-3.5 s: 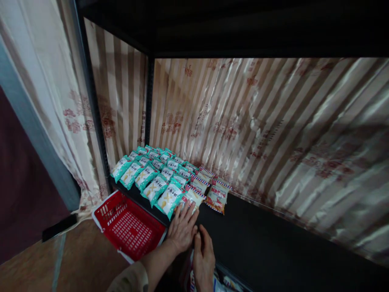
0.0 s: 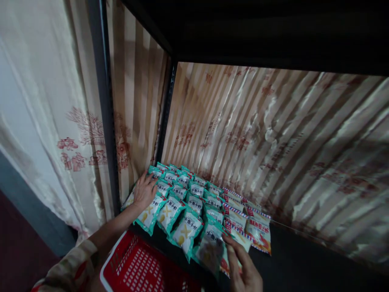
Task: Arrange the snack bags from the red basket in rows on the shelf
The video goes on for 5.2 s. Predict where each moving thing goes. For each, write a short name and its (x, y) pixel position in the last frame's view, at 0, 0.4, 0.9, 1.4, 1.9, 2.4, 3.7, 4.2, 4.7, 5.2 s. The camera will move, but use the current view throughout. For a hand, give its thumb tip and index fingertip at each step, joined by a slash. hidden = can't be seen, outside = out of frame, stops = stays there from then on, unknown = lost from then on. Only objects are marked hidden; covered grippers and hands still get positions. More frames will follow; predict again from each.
left hand: (156, 185)/(158, 179) (155, 181)/(157, 179) (159, 178)/(158, 176) (163, 170)/(164, 172) (164, 170)/(167, 172) (167, 170)/(167, 172) (183, 185)/(184, 190) stops
right hand: (219, 242)/(214, 233) (172, 193)/(167, 194) (166, 191)/(163, 193) (168, 190)/(165, 193) (173, 184)/(169, 186) (176, 177)/(174, 178) (196, 183)/(192, 183) (187, 192)/(187, 196) (185, 201)/(184, 202) (183, 198)/(181, 200)

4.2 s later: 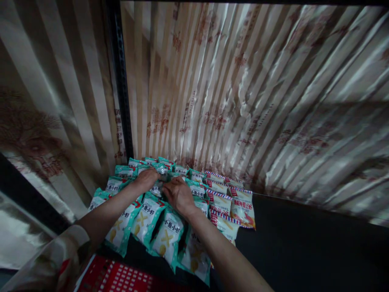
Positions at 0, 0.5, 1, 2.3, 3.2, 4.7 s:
left hand: (156, 180)/(159, 181) (156, 181)/(158, 183) (155, 184)/(158, 185) (169, 246)/(172, 230) (173, 239)/(177, 226) (183, 224)/(187, 213)
right hand: (163, 189)/(164, 193) (161, 201)/(162, 201) (159, 196)/(158, 199) (176, 208)/(173, 208) (183, 190)/(181, 190) (187, 177)/(184, 177)

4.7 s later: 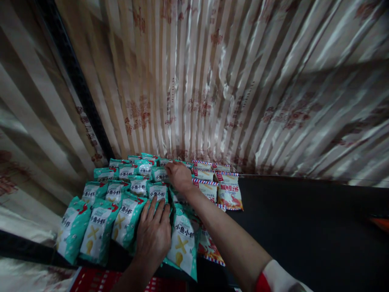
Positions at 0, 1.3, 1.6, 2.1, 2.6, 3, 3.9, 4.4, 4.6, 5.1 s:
left hand: (166, 219)/(170, 206) (166, 219)/(170, 207) (166, 219)/(170, 207) (166, 219)/(170, 207) (165, 220)/(168, 207) (164, 221)/(166, 206) (194, 254)/(195, 236) (193, 254)/(195, 236) (192, 254)/(195, 237) (199, 261)/(203, 244)
right hand: (168, 169)/(167, 170) (185, 173)/(184, 175) (183, 174)/(182, 175) (181, 174)/(179, 175) (184, 196)/(182, 193) (181, 196)/(180, 191) (203, 195)/(197, 188) (224, 227)/(226, 213) (222, 229)/(225, 209) (221, 231)/(222, 209)

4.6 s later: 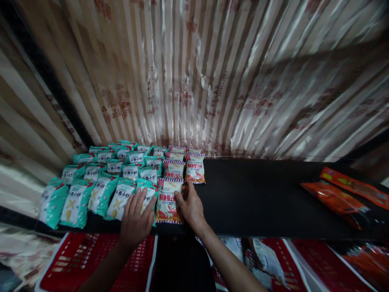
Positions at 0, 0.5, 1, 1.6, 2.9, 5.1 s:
left hand: (153, 210)/(157, 198) (158, 214)/(161, 202) (175, 215)/(178, 203) (173, 216)/(177, 204) (180, 164)/(182, 162) (206, 186)/(204, 179)
right hand: (179, 192)/(185, 179) (179, 193)/(183, 179) (187, 186)/(186, 178) (187, 179)/(180, 175) (185, 162)/(185, 159) unknown

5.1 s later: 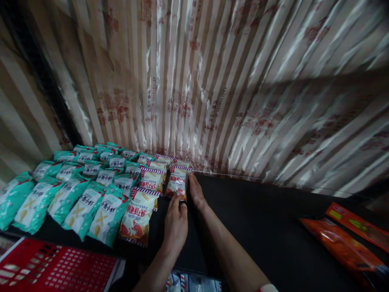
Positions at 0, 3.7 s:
left hand: (181, 204)/(181, 195) outside

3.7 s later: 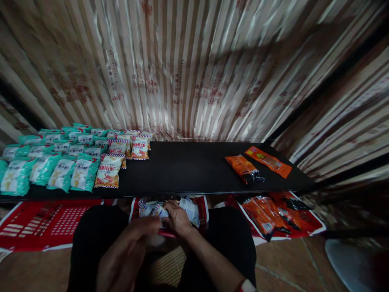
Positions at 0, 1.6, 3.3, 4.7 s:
white and orange snack bag with striped edges: hidden (163, 208) (154, 213) (152, 178)
left hand: (136, 232)/(137, 221) (150, 197)/(157, 201) (142, 190)/(144, 195) (148, 180)/(148, 176)
right hand: (165, 220)/(163, 211) (166, 209)/(163, 200) (163, 208)/(159, 202) (156, 177)/(154, 177)

